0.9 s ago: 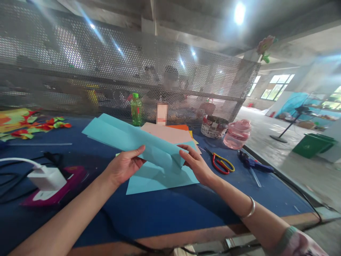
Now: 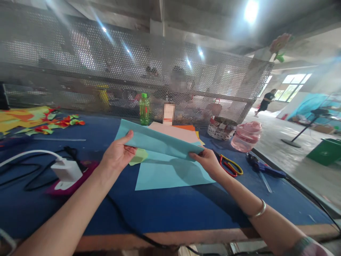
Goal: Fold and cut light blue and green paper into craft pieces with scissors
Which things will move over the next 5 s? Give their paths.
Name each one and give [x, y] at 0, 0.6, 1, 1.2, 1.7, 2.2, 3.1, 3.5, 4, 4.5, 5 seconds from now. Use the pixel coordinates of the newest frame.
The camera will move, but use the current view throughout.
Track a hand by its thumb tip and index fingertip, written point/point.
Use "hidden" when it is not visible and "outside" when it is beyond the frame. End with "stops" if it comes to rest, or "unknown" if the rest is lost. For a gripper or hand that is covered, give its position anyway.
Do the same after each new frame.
folded light blue paper strip: [157, 143] [158, 142] [158, 145] [159, 146] [154, 141] [155, 140] [143, 122] [128, 133] [132, 128] [139, 133] [139, 134]
red and yellow handled scissors: [228, 164] [228, 164] [228, 164] [228, 164] [228, 164] [228, 164] hidden hidden [227, 164] [226, 163] [222, 157]
left hand: [133, 133]/[130, 129] [132, 135]/[130, 131] [141, 140]/[140, 135] [139, 138]/[136, 134] [130, 134]/[128, 130] [128, 132]/[127, 129] [136, 134]/[138, 129] [156, 150]/[156, 144] [143, 139]/[142, 131] [143, 141]/[143, 133] [140, 140]/[141, 132]
right hand: [189, 154]/[190, 154] [191, 151]/[194, 142] [182, 158]/[182, 153] [182, 161]/[186, 164] [187, 154]/[190, 148] unknown

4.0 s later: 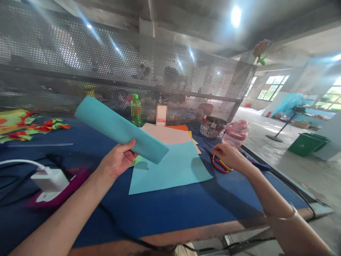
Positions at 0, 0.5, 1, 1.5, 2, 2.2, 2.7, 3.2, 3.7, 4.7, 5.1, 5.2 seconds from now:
folded light blue paper strip: [124, 131] [130, 136] [131, 137] [122, 137] [124, 136] [126, 136] [123, 135] [128, 135] [134, 138] [131, 130] stops
red and yellow handled scissors: [218, 162] [218, 161] [213, 155] [166, 168] [171, 176] stops
left hand: [135, 141]/[134, 133] [135, 144]/[136, 136] [133, 143]/[133, 135] [121, 140]/[120, 134] [123, 140]/[121, 135] [125, 140]/[125, 135] [122, 140]/[121, 135] [131, 137]/[131, 134] [144, 148]/[145, 141] [152, 152]/[151, 145] stops
right hand: [214, 152]/[214, 155] [224, 165]/[223, 159] [211, 160]/[207, 149] [173, 165]/[162, 168] [174, 165]/[161, 177] [173, 166]/[161, 178] [174, 168]/[162, 179] [174, 168]/[162, 178] [172, 168]/[163, 177] [176, 167]/[163, 176] stops

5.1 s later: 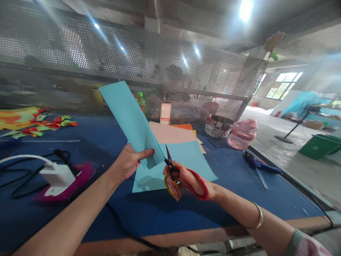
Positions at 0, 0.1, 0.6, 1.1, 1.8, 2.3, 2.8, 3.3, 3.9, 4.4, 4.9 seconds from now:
folded light blue paper strip: [134, 127] [133, 127] [135, 125] [136, 123] [143, 127] [148, 131] [152, 134] [150, 133] [131, 133] stops
red and yellow handled scissors: [176, 174] [177, 174] [177, 174] [177, 174] [179, 170] [180, 167] [185, 161] [180, 166] [179, 173] [178, 176] [179, 176]
left hand: [155, 150]/[154, 143] [155, 150]/[154, 143] [156, 153]/[155, 146] [158, 155]/[157, 147] [162, 158]/[161, 151] [164, 161]/[164, 154] [166, 165]/[170, 152] [164, 159]/[166, 152] [137, 134]/[140, 135] stops
right hand: [181, 165]/[167, 175] [181, 166]/[167, 176] [182, 167]/[167, 177] [183, 166]/[166, 176] [184, 163]/[166, 160] [187, 160]/[167, 157] [186, 156]/[172, 154] [167, 176]/[173, 161] [174, 177]/[168, 175] [174, 183]/[167, 180] [174, 184]/[166, 181]

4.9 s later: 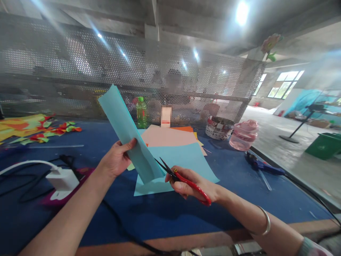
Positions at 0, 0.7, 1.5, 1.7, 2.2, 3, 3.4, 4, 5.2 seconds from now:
folded light blue paper strip: [131, 135] [131, 134] [124, 133] [122, 131] [128, 132] [136, 138] [138, 140] [141, 142] [144, 146]
red and yellow handled scissors: [179, 178] [179, 178] [179, 179] [179, 179] [175, 182] [177, 176] [176, 177] [175, 176] [175, 173]
left hand: [138, 140]/[139, 139] [137, 139]/[138, 139] [131, 136]/[130, 135] [131, 135]/[128, 135] [136, 139]/[136, 138] [144, 144]/[143, 141] [147, 146]/[148, 143] stops
right hand: [174, 187]/[167, 183] [174, 186]/[167, 184] [175, 188]/[167, 184] [175, 188]/[168, 185] [169, 188]/[172, 179] [172, 178]/[176, 178] [173, 175]/[175, 185] [175, 178]/[169, 190] [175, 174]/[167, 182]

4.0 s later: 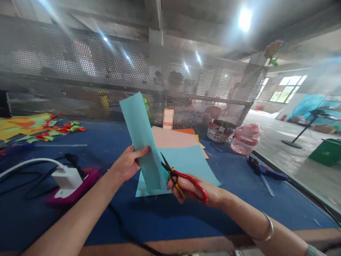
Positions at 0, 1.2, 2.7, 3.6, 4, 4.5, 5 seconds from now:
folded light blue paper strip: [144, 143] [147, 147] [149, 147] [149, 147] [150, 147] [152, 148] [154, 151]
red and yellow handled scissors: [177, 178] [177, 175] [176, 175] [176, 174] [176, 173] [177, 171] [178, 169]
left hand: [152, 148]/[153, 146] [152, 148]/[152, 145] [156, 152]/[156, 150] [157, 153]/[158, 152] [156, 152]/[157, 150] [158, 154]/[159, 153] [160, 156]/[162, 154]
right hand: [178, 180]/[171, 192] [177, 176]/[168, 184] [180, 172]/[170, 185] [182, 174]/[170, 186] [182, 173]/[172, 188] [184, 168]/[173, 185] [186, 166]/[174, 184]

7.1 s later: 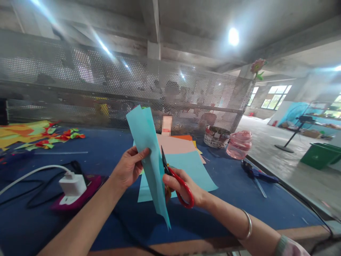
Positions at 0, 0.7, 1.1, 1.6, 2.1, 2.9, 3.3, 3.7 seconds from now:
folded light blue paper strip: [152, 160] [152, 164] [154, 169] [155, 169] [155, 170] [152, 172] [150, 170] [154, 171]
red and yellow handled scissors: [172, 178] [172, 176] [173, 175] [174, 174] [174, 173] [172, 175] [169, 171] [170, 165]
left hand: [152, 149]/[150, 148] [151, 150]/[150, 147] [153, 153]/[152, 151] [155, 155]/[154, 152] [155, 155]/[155, 153] [151, 151]/[151, 146] [148, 135]/[147, 134] [154, 138]/[153, 138]
right hand: [163, 177]/[165, 189] [166, 175]/[168, 187] [167, 172]/[165, 187] [170, 171]/[167, 189] [172, 170]/[168, 188] [159, 180]/[166, 182] [157, 173]/[164, 180] [161, 158]/[162, 175]

